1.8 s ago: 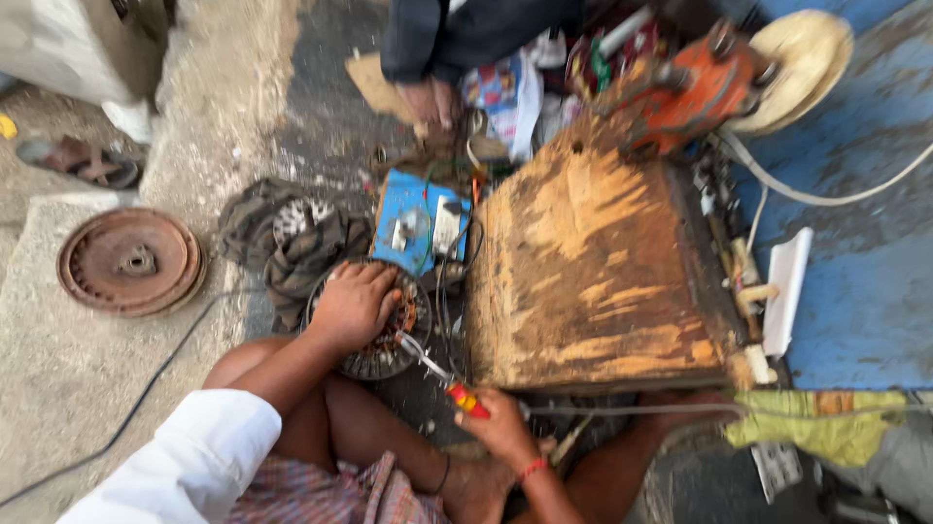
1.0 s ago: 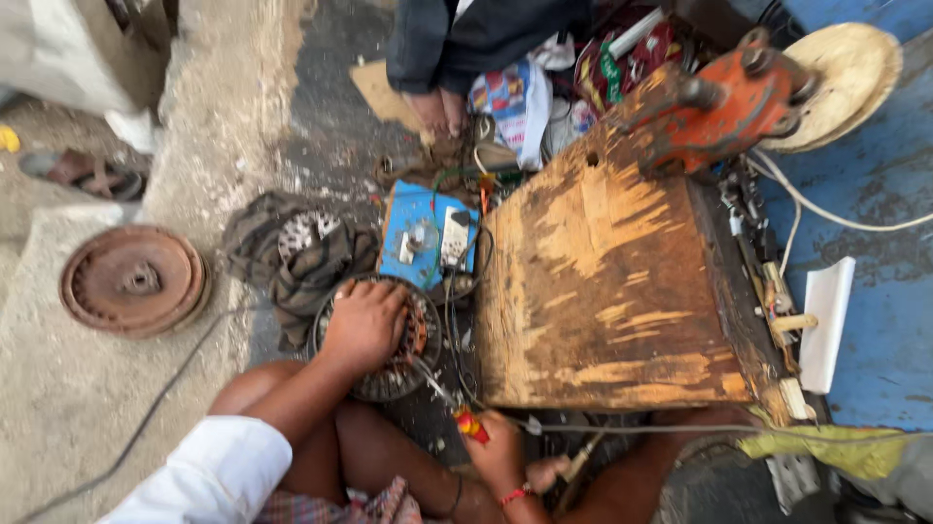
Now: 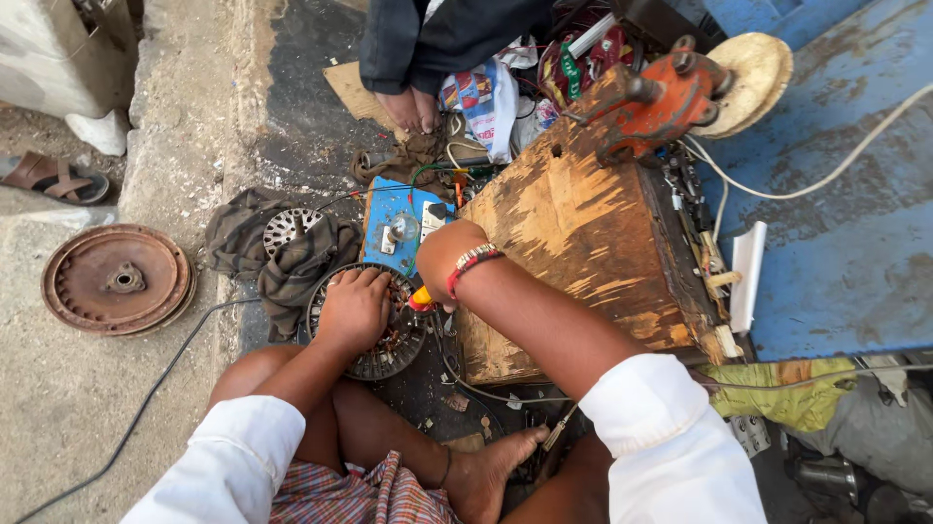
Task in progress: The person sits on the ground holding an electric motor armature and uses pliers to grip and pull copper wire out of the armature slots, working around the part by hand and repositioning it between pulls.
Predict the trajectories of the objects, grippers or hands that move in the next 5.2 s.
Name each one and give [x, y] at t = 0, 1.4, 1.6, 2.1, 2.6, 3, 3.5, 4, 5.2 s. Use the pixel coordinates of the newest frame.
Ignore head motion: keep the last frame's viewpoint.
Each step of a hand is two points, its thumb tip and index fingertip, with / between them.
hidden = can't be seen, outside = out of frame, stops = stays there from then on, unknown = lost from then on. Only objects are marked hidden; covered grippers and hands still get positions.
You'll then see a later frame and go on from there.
pliers with red and yellow handles: [415, 301] [457, 366] [440, 327] [430, 318] [432, 387] [439, 385] [450, 339] [431, 384] [468, 366]
right hand: [459, 300]/[458, 283] [479, 386]/[492, 389] [478, 326]/[483, 324] [464, 311]/[468, 309] [417, 383]/[436, 390] [417, 384]/[435, 392] [480, 346]/[491, 342] [417, 377]/[440, 390] [493, 389]/[501, 390]

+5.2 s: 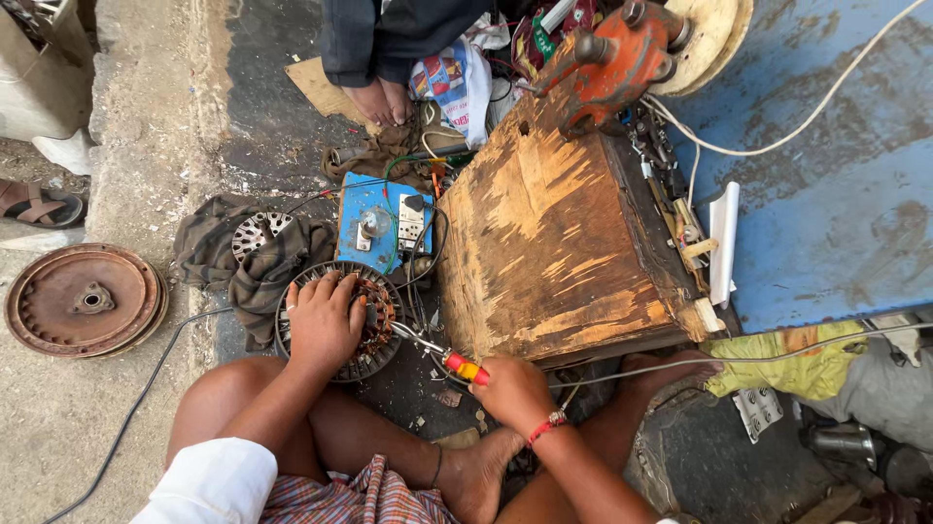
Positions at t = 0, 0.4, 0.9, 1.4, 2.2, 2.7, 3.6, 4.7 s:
pliers with red and yellow handles: [452, 361] [450, 346] [451, 351] [443, 365] [439, 353] [440, 367] [435, 343] [432, 369]
right hand: [479, 383]/[488, 383] [490, 354]/[491, 356] [466, 371]/[488, 366] [444, 388]/[470, 385] [459, 374]/[474, 370] [434, 381]/[457, 377] [446, 365]/[473, 358] [419, 379]/[454, 382]

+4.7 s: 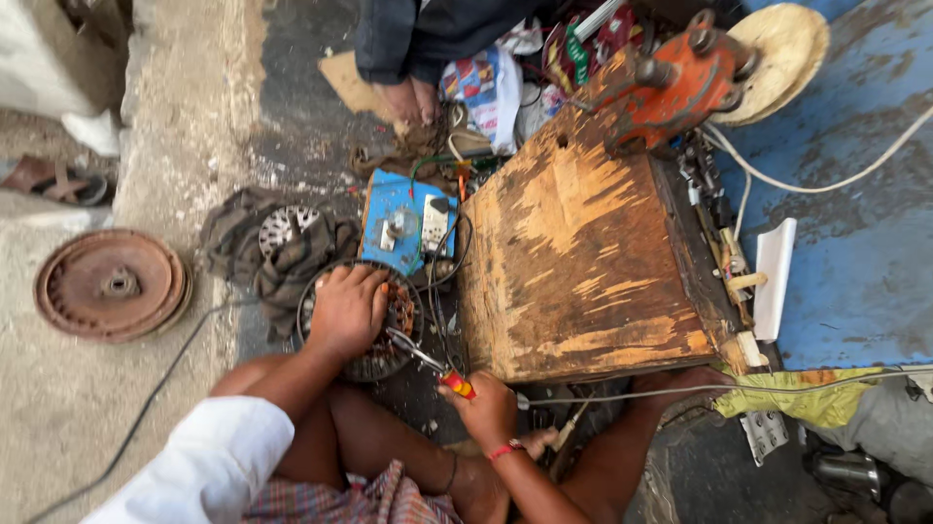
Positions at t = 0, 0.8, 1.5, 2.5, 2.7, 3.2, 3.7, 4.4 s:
pliers with red and yellow handles: [449, 377] [448, 373] [456, 363] [447, 382] [445, 381] [451, 350] [433, 311] [453, 376]
right hand: [436, 387]/[471, 392] [454, 399]/[474, 392] [456, 389]/[489, 384] [430, 393]/[461, 392] [419, 384]/[444, 379] [451, 372]/[481, 363] [455, 318]/[466, 301] [444, 392]/[471, 386]

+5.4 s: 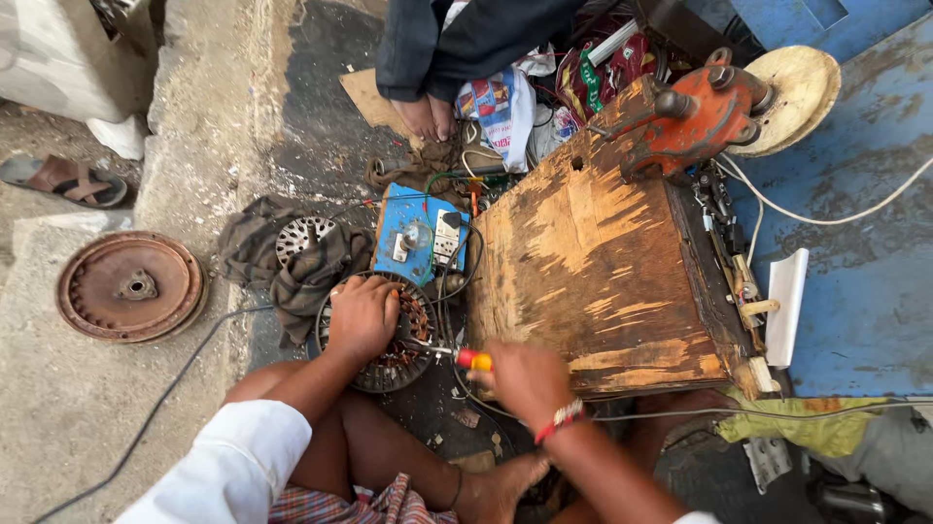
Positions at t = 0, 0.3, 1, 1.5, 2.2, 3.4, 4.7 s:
pliers with red and yellow handles: [464, 358] [454, 397] [444, 331] [445, 435] [441, 427] [465, 430] [450, 426]
left hand: [400, 286]/[403, 277] [408, 289]/[413, 278] [405, 290]/[410, 279] [410, 290]/[415, 279] [397, 373]/[414, 289] [384, 323]/[381, 287] [391, 294]/[394, 272]
right hand: [470, 378]/[496, 364] [439, 400]/[465, 394] [461, 346]/[474, 330] [443, 446]/[434, 446] [439, 458]/[434, 448] [465, 469]/[451, 444] [455, 463]/[445, 446]

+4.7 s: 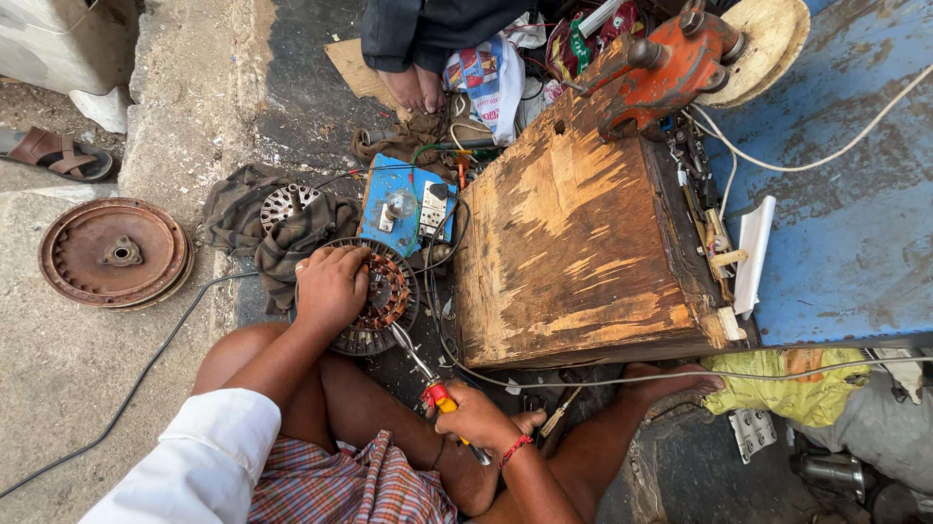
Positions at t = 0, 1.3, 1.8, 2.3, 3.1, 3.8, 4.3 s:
pliers with red and yellow handles: [434, 392] [445, 368] [423, 381] [448, 358] [430, 375] stops
right hand: [439, 427]/[430, 411] [453, 395]/[459, 386] [416, 400]/[422, 391] [459, 368]/[461, 368] [428, 411]/[425, 388] [433, 404]/[442, 391] [422, 391]/[428, 376]

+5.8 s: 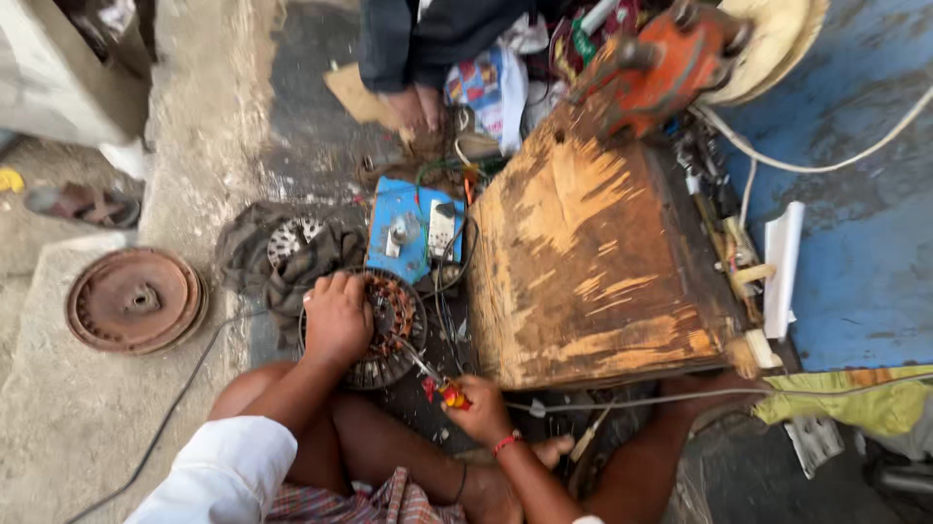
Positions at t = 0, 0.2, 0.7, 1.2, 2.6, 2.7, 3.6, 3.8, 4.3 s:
pliers with red and yellow handles: [442, 386] [439, 385] [450, 384] [442, 311] [434, 386] [436, 385] [458, 379] [462, 347] [430, 302]
left hand: [368, 295]/[368, 269] [372, 287]/[371, 266] [379, 277]/[368, 276] [372, 271]/[359, 269] [387, 289]/[384, 265] stops
right hand: [438, 402]/[444, 386] [435, 403]/[456, 386] [445, 406]/[467, 399] [476, 324]/[493, 311] [420, 384]/[447, 388] [418, 383]/[441, 382] [458, 400]/[479, 396] [488, 358]/[505, 355] [449, 283]/[457, 270]

